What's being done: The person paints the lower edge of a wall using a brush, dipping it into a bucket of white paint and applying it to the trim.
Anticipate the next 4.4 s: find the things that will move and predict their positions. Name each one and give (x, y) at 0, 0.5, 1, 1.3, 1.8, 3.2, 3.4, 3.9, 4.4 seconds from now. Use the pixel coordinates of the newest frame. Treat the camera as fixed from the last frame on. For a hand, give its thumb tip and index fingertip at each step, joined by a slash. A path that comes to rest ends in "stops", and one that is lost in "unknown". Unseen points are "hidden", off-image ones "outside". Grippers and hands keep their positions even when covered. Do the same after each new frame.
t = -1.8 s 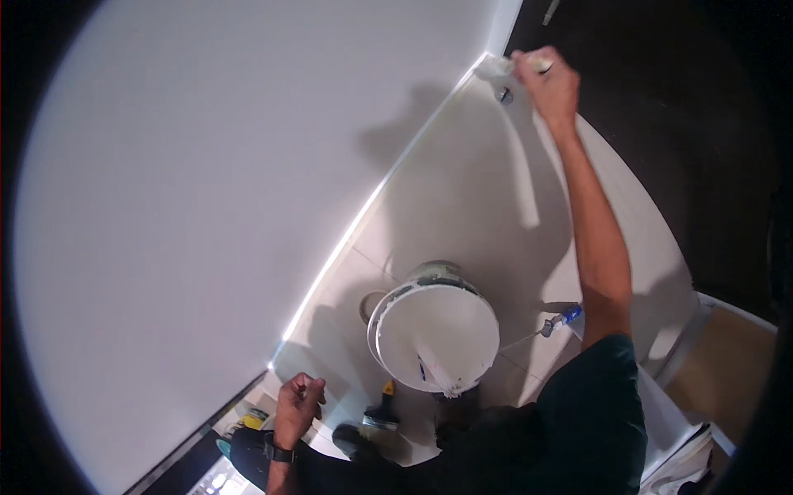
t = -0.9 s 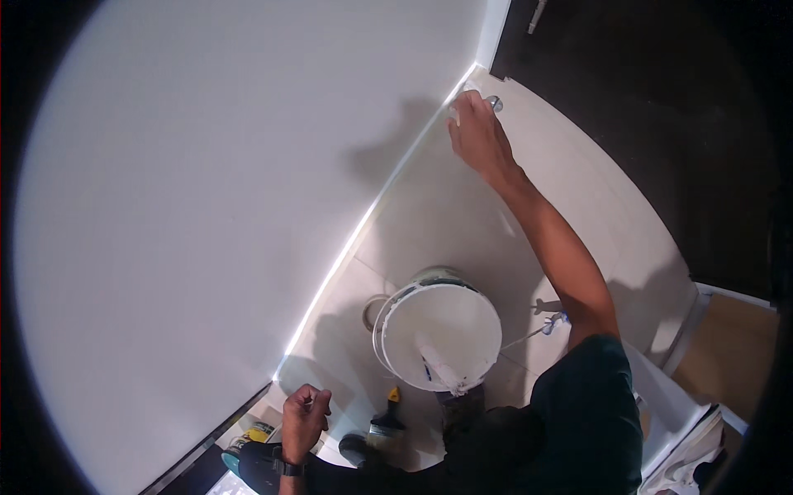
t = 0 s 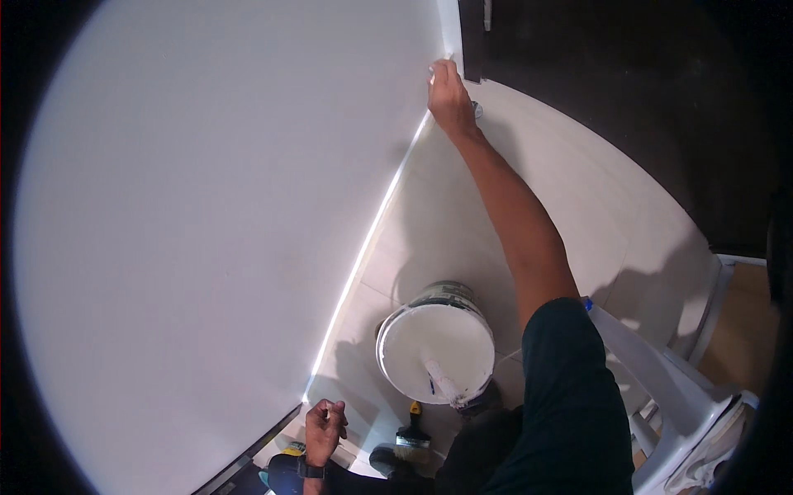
white paint-covered brush: (442, 61) (430, 51) (435, 65) outside (421, 15) outside (444, 75) (471, 94) (475, 139)
left hand: (342, 403)/(340, 418) (340, 404)/(340, 412) (340, 403)/(341, 414) (341, 404)/(342, 416) (341, 409)/(341, 418) (341, 428)/(343, 433) (339, 433)/(343, 438) (343, 420)/(346, 429) (350, 413)/(348, 422)
right hand: (430, 82)/(432, 69) (424, 72)/(420, 57) (422, 80)/(423, 65) (398, 11)/outside (401, 42)/(404, 29) outside (439, 81)/(437, 69) (473, 98)/(472, 87) (479, 152)/(477, 140)

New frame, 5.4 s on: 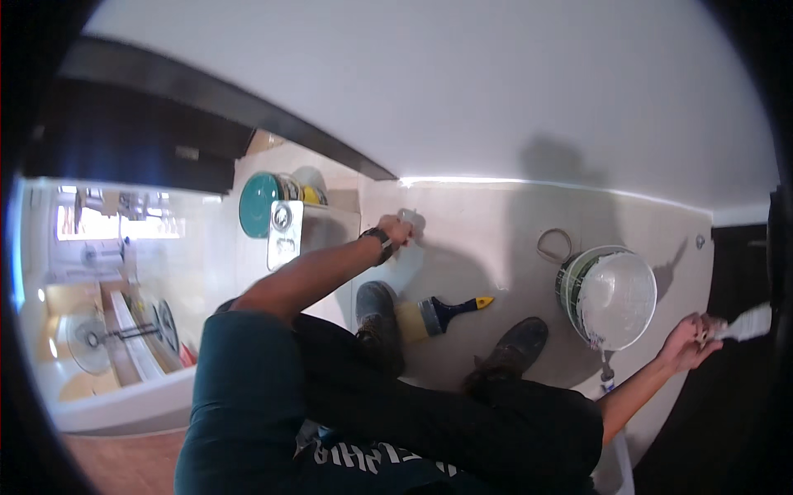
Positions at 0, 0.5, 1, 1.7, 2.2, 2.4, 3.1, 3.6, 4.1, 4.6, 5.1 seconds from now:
white paint-covered brush: (731, 329) (743, 346) (736, 366) (736, 368) (736, 364) (736, 365) (738, 364) (736, 361) (741, 342) (698, 304) (640, 294)
strip of masking tape: (545, 188) (534, 188) (531, 189) (529, 188) (533, 191) (535, 190) (544, 189) (546, 187) (559, 187) (573, 183) (575, 186)
left hand: (406, 224)/(402, 230) (395, 189)/(385, 189) (397, 188)/(379, 188) (402, 190)/(384, 189) (401, 187)/(384, 188) (407, 188)/(394, 188) (413, 189)/(404, 192) (427, 197)/(417, 199) (448, 209)/(439, 211) (486, 226)/(476, 227) (489, 231)/(478, 233)
right hand: (716, 343)/(719, 323) (724, 362)/(731, 341) (721, 381)/(726, 361) (724, 385)/(726, 364) (722, 378)/(725, 361) (721, 381)/(723, 363) (720, 379)/(725, 361) (720, 377)/(726, 358) (721, 364)/(728, 340) (711, 331)/(719, 323) (643, 300)/(648, 289)

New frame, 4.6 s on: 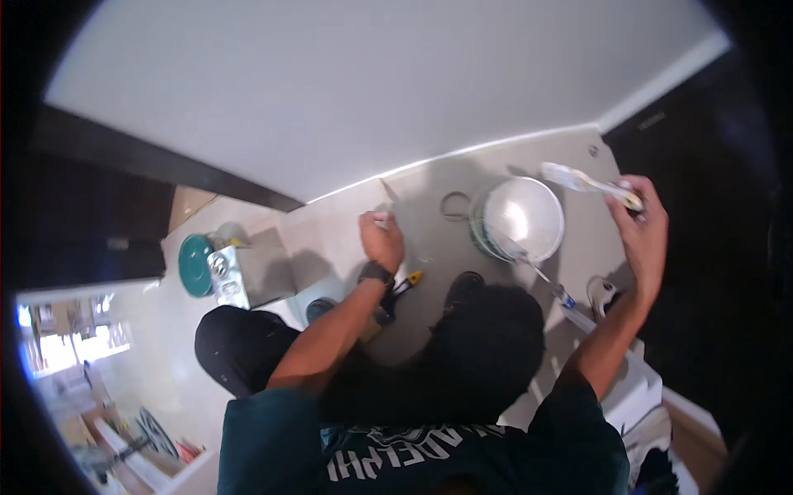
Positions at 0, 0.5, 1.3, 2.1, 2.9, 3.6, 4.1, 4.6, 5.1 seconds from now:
white paint-covered brush: (592, 184) (543, 207) hidden hidden hidden hidden hidden hidden hidden
strip of masking tape: (465, 156) (478, 157) (521, 165) (665, 268) hidden hidden hidden hidden hidden
left hand: (393, 212)/(384, 216) (392, 210)/(384, 216) (545, 228)/(532, 224) (668, 325)/(675, 284) unknown
right hand: (617, 198)/(623, 188) (547, 210)/(549, 200) (510, 208)/(525, 203) (688, 253)/(691, 264) unknown

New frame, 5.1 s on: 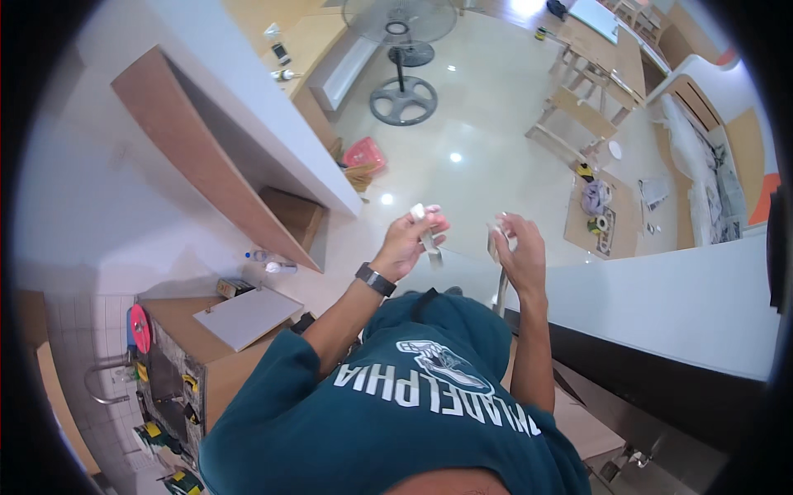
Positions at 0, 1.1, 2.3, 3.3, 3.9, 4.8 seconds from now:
strip of masking tape: (498, 266) (543, 49) (633, 151) (664, 179) (646, 230) (646, 230)
left hand: (429, 214)/(438, 210) (571, 46)/(578, 49) (678, 122)/(677, 120) (693, 164)/(691, 162) (670, 182)/(669, 180) (616, 217)/(617, 216)
right hand: (500, 230)/(501, 222) (577, 62)/(587, 60) (523, 224)/(521, 230) (539, 229)/(533, 233) (536, 188)/(527, 191) (475, 171)/(474, 168)

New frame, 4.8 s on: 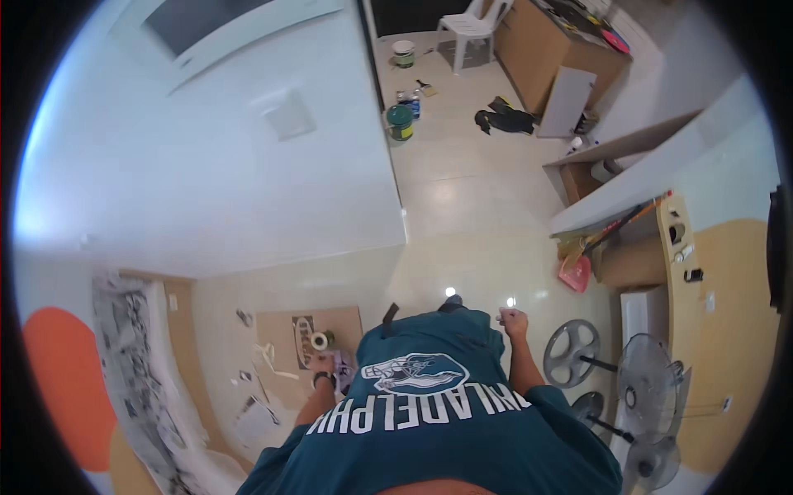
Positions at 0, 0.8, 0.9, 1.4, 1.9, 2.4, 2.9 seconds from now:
left hand: (334, 349)/(331, 353) (430, 234)/(417, 234) (426, 233)/(412, 236) (466, 132)/(459, 137) (484, 118)/(477, 125) (468, 77)/(465, 83) (475, 48)/(475, 51)
right hand: (504, 310)/(503, 316) (554, 302)/(549, 305) (562, 285)/(556, 290) (590, 181)/(591, 185) (587, 68)/(589, 68) (557, 3)/(564, 2) (561, 11)/(564, 6)

